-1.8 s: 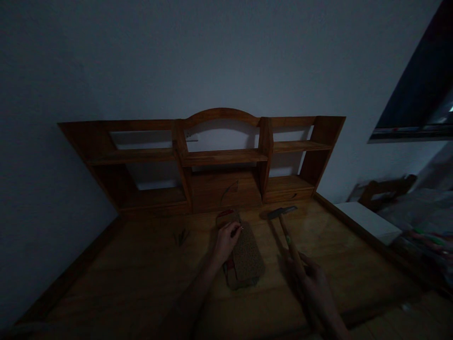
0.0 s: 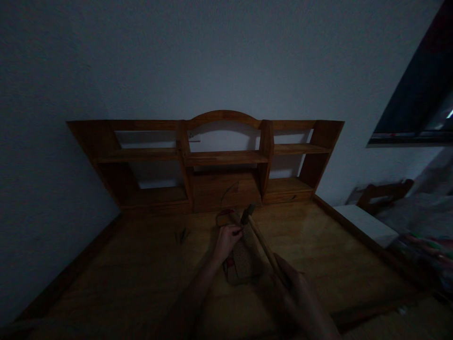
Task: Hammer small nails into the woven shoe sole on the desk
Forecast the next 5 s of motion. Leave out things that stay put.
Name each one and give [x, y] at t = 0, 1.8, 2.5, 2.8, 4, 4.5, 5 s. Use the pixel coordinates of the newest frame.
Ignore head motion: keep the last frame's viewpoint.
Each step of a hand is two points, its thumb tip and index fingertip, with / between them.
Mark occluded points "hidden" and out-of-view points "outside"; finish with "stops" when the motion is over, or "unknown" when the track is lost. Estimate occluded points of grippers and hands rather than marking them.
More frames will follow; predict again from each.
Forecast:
wooden-handled hammer: [266, 248] hidden [291, 241] [292, 240] [290, 239] [272, 237] [266, 243]
left hand: [241, 232]/[244, 235] [197, 212]/[198, 212] unknown

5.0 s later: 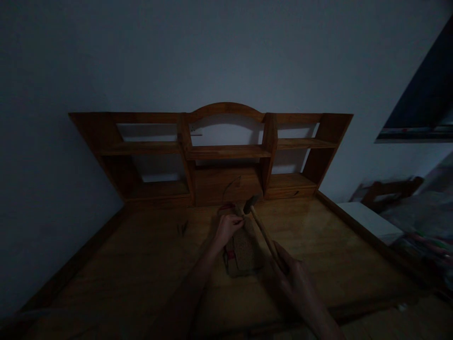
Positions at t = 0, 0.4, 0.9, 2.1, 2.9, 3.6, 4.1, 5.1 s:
wooden-handled hammer: [267, 238] [264, 242] [265, 241] [265, 243] [296, 241] [290, 239] stops
small metal nail: [243, 222] [243, 223] [243, 223] [242, 223] [245, 233] [245, 233] [245, 233] hidden
left hand: [243, 223]/[245, 222] [243, 224]/[245, 224] [243, 224]/[246, 223] [243, 224]/[245, 223] [245, 218]/[248, 210] [242, 214]/[245, 212] [240, 215]/[245, 211] [243, 234]/[249, 239]
right hand: [275, 262]/[272, 244] [274, 266]/[271, 245] [275, 266]/[271, 246] [274, 267]/[272, 247] [296, 257]/[292, 251] stops

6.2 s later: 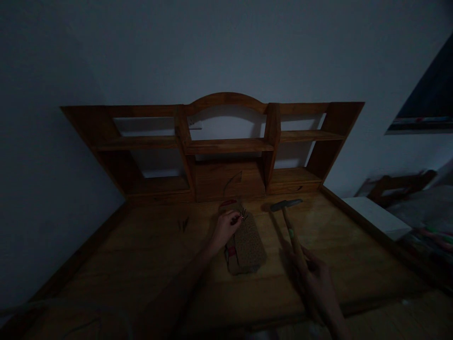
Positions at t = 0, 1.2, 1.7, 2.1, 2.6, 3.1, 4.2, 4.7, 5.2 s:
wooden-handled hammer: [292, 236] [293, 237] [293, 237] [293, 237] [276, 220] [274, 222] [285, 236] stops
left hand: [241, 218]/[243, 220] [244, 222]/[245, 224] [245, 222]/[246, 225] [246, 224]/[247, 226] [245, 225]/[247, 227] [239, 222]/[252, 212] [235, 222]/[251, 214] [234, 223]/[249, 213] [233, 222]/[246, 212]
right hand: [296, 254]/[292, 246] [295, 254]/[292, 248] [296, 254]/[292, 247] [296, 254]/[292, 248] [275, 236]/[274, 234] [275, 237]/[274, 232] [294, 262]/[291, 248] [294, 264]/[291, 250] [296, 267]/[293, 250]

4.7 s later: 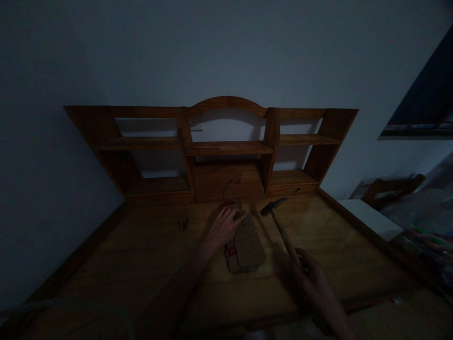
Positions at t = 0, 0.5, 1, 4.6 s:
wooden-handled hammer: [285, 237] [286, 238] [289, 242] [294, 243]
rectangular cork-like block: [248, 242] [248, 242] [248, 242] [201, 252]
left hand: [234, 223]/[249, 214] [233, 223]/[246, 213] [247, 231]/[249, 223] [211, 244]/[212, 246]

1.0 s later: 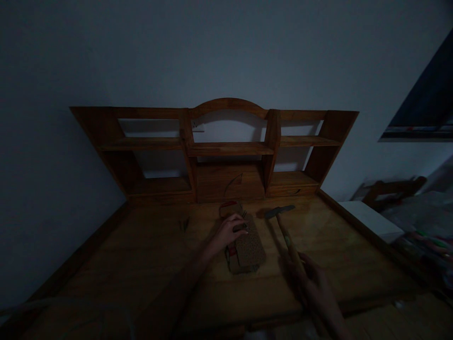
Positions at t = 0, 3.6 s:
rectangular cork-like block: [248, 243] [202, 252]
left hand: [247, 232]/[250, 224] [212, 244]/[213, 246]

